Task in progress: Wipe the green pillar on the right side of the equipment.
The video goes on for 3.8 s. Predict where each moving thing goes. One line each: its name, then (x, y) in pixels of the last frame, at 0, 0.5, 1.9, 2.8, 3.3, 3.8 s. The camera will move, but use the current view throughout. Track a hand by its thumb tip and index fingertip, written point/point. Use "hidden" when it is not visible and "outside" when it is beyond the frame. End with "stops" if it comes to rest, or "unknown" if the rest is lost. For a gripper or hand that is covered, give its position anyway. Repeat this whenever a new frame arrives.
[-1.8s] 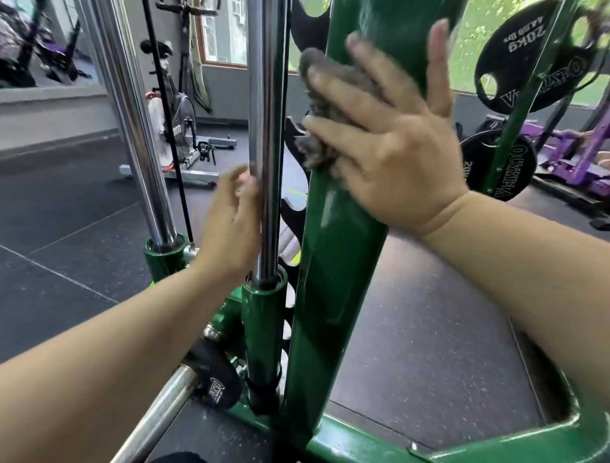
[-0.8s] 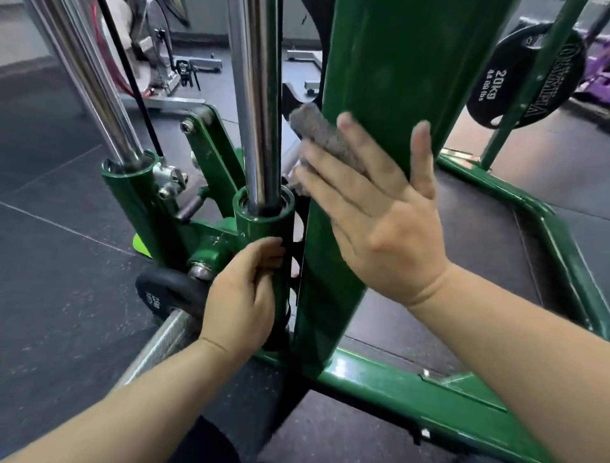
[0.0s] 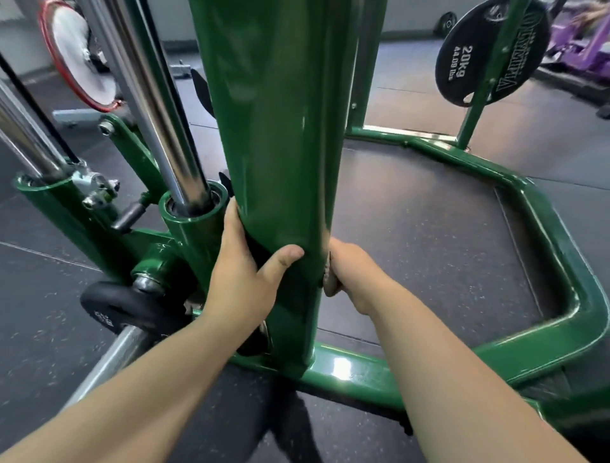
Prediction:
gray rag: (330, 277) (339, 272) (237, 253) (297, 300) (310, 335) (298, 318)
left hand: (298, 245)/(252, 188) (336, 316)/(342, 261) (240, 273)/(237, 252) (277, 294)/(283, 280) (297, 334)/(303, 315) (276, 313)/(283, 309)
right hand: (319, 245)/(318, 272) (342, 266)/(327, 256) (319, 216)/(304, 205) (340, 308)/(331, 317) (312, 326)/(293, 337) (296, 319)/(299, 315)

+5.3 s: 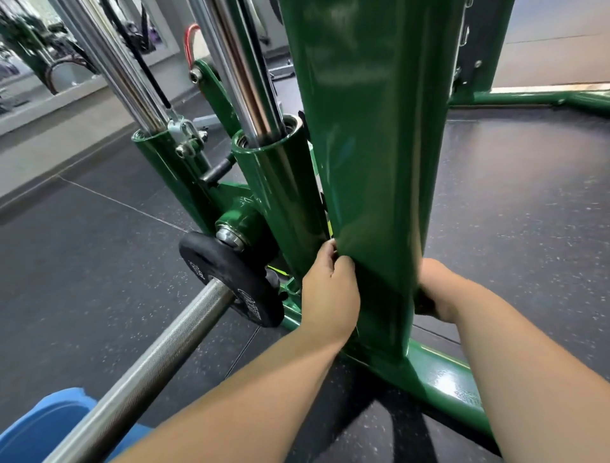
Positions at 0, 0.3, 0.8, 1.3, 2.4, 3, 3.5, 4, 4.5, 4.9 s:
gray rag: (421, 302) (424, 279) (421, 295) (420, 305) (405, 358) (402, 369) (403, 366) (381, 344) (340, 291) (337, 269)
left hand: (345, 263)/(364, 243) (345, 269)/(368, 261) (346, 281)/(361, 260) (366, 322)/(365, 276) (363, 330)/(367, 277) (392, 375)/(381, 357) (374, 341)/(386, 348) (352, 325)/(354, 322) (343, 281)/(338, 281) (340, 268)/(340, 243)
right hand: (378, 276)/(378, 275) (377, 240)/(368, 240) (398, 260)/(392, 253) (412, 284)/(407, 282) (409, 334)/(402, 327) (411, 377)/(405, 362) (437, 356)/(432, 339) (414, 314)/(402, 302) (404, 310)/(393, 312) (400, 276)/(397, 283)

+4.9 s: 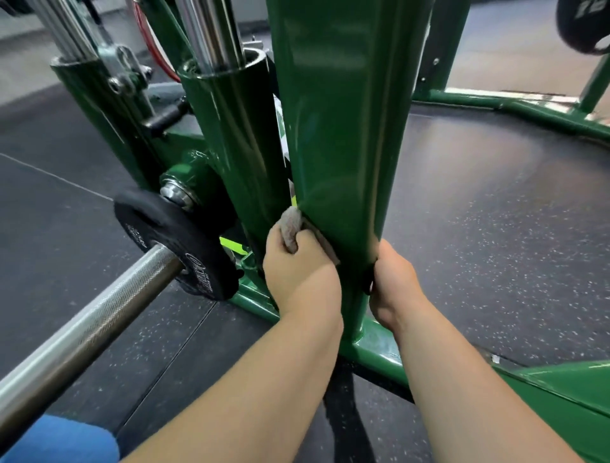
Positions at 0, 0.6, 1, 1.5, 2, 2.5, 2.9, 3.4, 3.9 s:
gray rag: (297, 231) (343, 187) (301, 271) (348, 286) (328, 282) (334, 309) (331, 343) (381, 340) (440, 365)
left hand: (301, 230)/(302, 203) (342, 223)/(362, 192) (305, 304)/(313, 288) (351, 304)/(355, 312) (335, 300)/(339, 308) (327, 324)/(351, 321) (340, 364)/(354, 342) (383, 364)/(386, 323) (389, 368)/(409, 331)
right hand: (360, 244)/(357, 249) (368, 238)/(357, 249) (380, 243)/(369, 269) (384, 250)/(352, 260) (387, 254)/(358, 260) (412, 282)/(382, 284) (449, 354)/(427, 353) (422, 369)/(414, 359) (445, 370)/(455, 351)

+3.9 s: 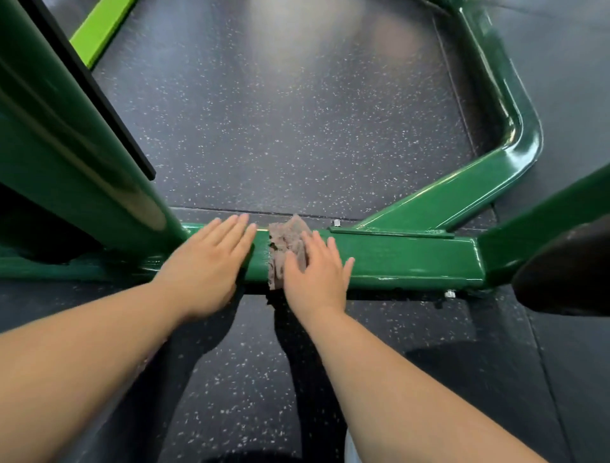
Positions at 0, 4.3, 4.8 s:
gray rag: (287, 248) (33, 283) (68, 273)
left hand: (231, 274)/(248, 225) (43, 278)/(25, 282) (85, 280)/(87, 269)
right hand: (290, 252)/(300, 229) (220, 260)/(225, 225) (218, 261)/(222, 227)

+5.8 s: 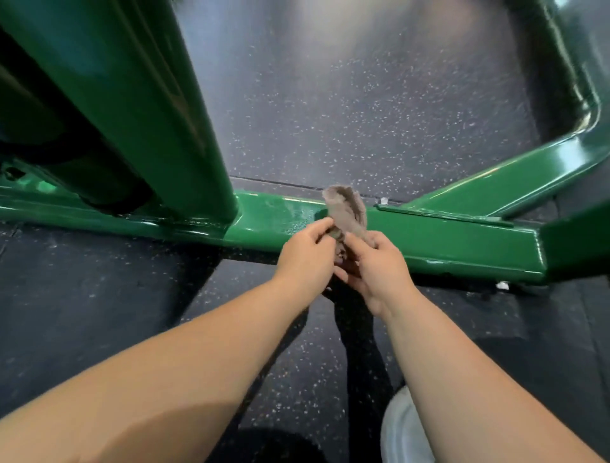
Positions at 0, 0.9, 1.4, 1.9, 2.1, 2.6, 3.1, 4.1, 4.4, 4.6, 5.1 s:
gray rag: (345, 220) (440, 274) (493, 283) (506, 277) (436, 265) (405, 228) (411, 207) hidden hidden hidden hidden
left hand: (329, 239)/(341, 220) (300, 253)/(301, 225) (313, 263)/(304, 215) (305, 261)/(306, 214) (306, 261)/(306, 215) (300, 246)/(309, 211) (279, 250)/(295, 222) unknown
right hand: (341, 235)/(345, 239) (463, 287)/(466, 288) (499, 273)/(512, 277) (507, 283)/(503, 273) (420, 269)/(417, 265) (395, 241)/(396, 205) (399, 223)/(408, 195) unknown

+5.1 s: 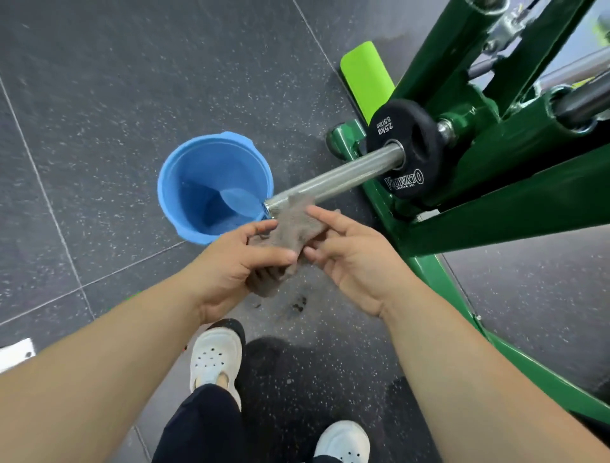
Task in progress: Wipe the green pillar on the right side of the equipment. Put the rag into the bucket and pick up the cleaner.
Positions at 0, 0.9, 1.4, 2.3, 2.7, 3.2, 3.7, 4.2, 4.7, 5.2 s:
gray rag: (289, 243) (240, 102) (231, 90) (194, 131) (187, 164) (182, 170) (172, 174) (196, 218) (223, 239) (218, 236)
green spray bottle: (142, 317) (142, 317) (142, 317) (142, 317) (142, 317) (142, 317) (142, 317) (142, 317) (142, 317) (121, 310)
left hand: (294, 258)/(292, 227) (175, 81)/(190, 97) (148, 78)/(149, 80) (179, 142)/(164, 149) (181, 162)/(196, 154) (175, 163)/(169, 159) (142, 146)/(131, 161) (187, 213)/(183, 208) (196, 242)/(199, 223) (140, 313)/(133, 305)
right hand: (308, 251)/(299, 211) (251, 60)/(250, 53) (268, 55)/(287, 46) (222, 115)/(239, 137) (186, 142)/(180, 163) (192, 155)/(156, 161) (208, 170)/(210, 182) (225, 226)/(213, 219) (247, 249)/(246, 244) (196, 307)/(193, 300)

